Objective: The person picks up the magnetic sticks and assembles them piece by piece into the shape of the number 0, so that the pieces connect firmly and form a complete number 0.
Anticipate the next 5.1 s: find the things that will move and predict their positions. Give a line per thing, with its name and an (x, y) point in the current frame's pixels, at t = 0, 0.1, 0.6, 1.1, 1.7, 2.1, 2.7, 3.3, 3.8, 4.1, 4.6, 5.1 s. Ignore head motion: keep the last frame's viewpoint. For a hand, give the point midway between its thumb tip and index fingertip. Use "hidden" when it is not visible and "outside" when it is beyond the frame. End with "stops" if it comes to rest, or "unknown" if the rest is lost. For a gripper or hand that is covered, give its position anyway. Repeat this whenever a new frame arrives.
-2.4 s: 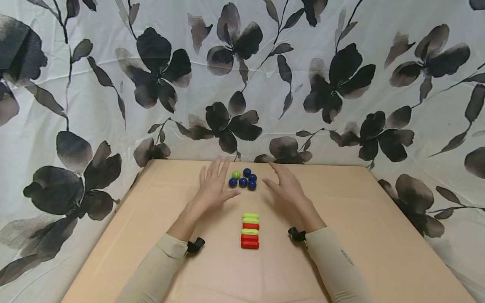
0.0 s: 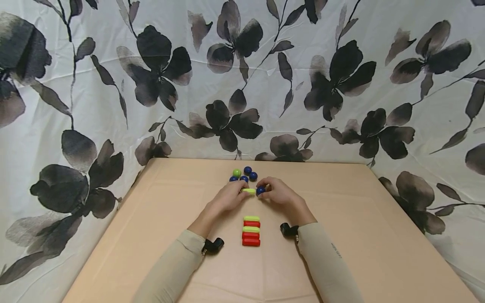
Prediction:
blue magnetic ball: (233, 180) (233, 180) (233, 180) (234, 181) (232, 180) (230, 183) (236, 190) stops
left hand: (247, 193) (249, 192) (250, 191) (232, 179) (232, 180) (230, 185) (236, 191) stops
right hand: (256, 192) (256, 193) (252, 193) (255, 191) (257, 190) (258, 190) (252, 192) (251, 192) (253, 188) (257, 180) (248, 211) (248, 216)

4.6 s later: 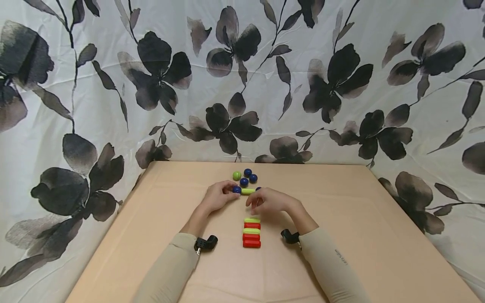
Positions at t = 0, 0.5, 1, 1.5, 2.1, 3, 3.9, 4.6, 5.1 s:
lime green magnetic stick: (252, 221) (253, 217) (256, 211) (262, 196) (264, 195) (261, 200) stops
left hand: (237, 191) (237, 191) (236, 191) (237, 191) (237, 191) (237, 191) (237, 191) (237, 191) (236, 181)
right hand: (248, 212) (248, 217) (252, 214) (253, 192) (256, 198) (255, 206) (254, 204) (256, 190) (257, 190)

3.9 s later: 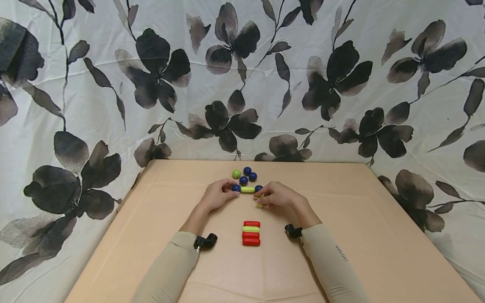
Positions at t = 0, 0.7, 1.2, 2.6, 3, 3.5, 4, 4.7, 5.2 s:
red magnetic stick: (252, 224) (252, 224) (252, 224) (252, 219) (251, 216) (241, 202) (237, 201) stops
left hand: (236, 189) (236, 190) (235, 179) (251, 222) (253, 219) (247, 200) (239, 203) stops
right hand: (254, 202) (255, 188) stops

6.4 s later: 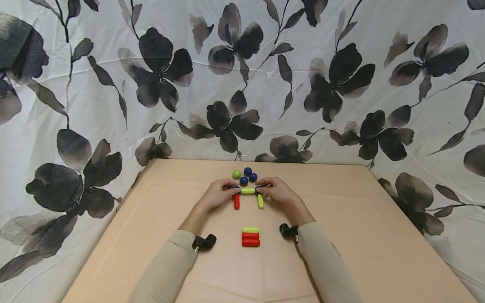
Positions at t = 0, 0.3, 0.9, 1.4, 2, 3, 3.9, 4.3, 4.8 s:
blue magnetic ball: (253, 178) (253, 178) (253, 176) (256, 178) (263, 172) (265, 205) (263, 213) stops
right hand: (255, 187) (256, 178) (249, 176) (250, 180) (258, 171) (259, 207) (257, 215) (257, 214) (261, 190)

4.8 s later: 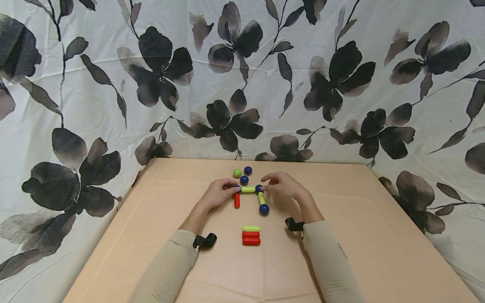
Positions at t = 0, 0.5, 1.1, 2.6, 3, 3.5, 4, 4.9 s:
blue magnetic ball: (244, 180) (244, 180) (244, 180) (243, 174) (235, 170) (235, 184) (233, 202) (237, 206)
left hand: (237, 188) (237, 188) (237, 184) (245, 173) (238, 170) (238, 185) (237, 203) (240, 209)

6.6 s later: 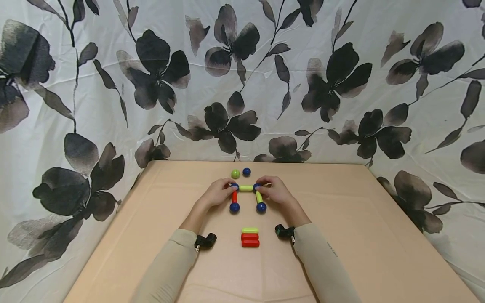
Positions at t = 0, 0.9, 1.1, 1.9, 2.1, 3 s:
lime green magnetic stick: (250, 231) (250, 231) (250, 231) (252, 221) (251, 220) (252, 191)
right hand: (254, 187) (249, 195) (248, 207) (246, 223) (246, 225) (247, 195)

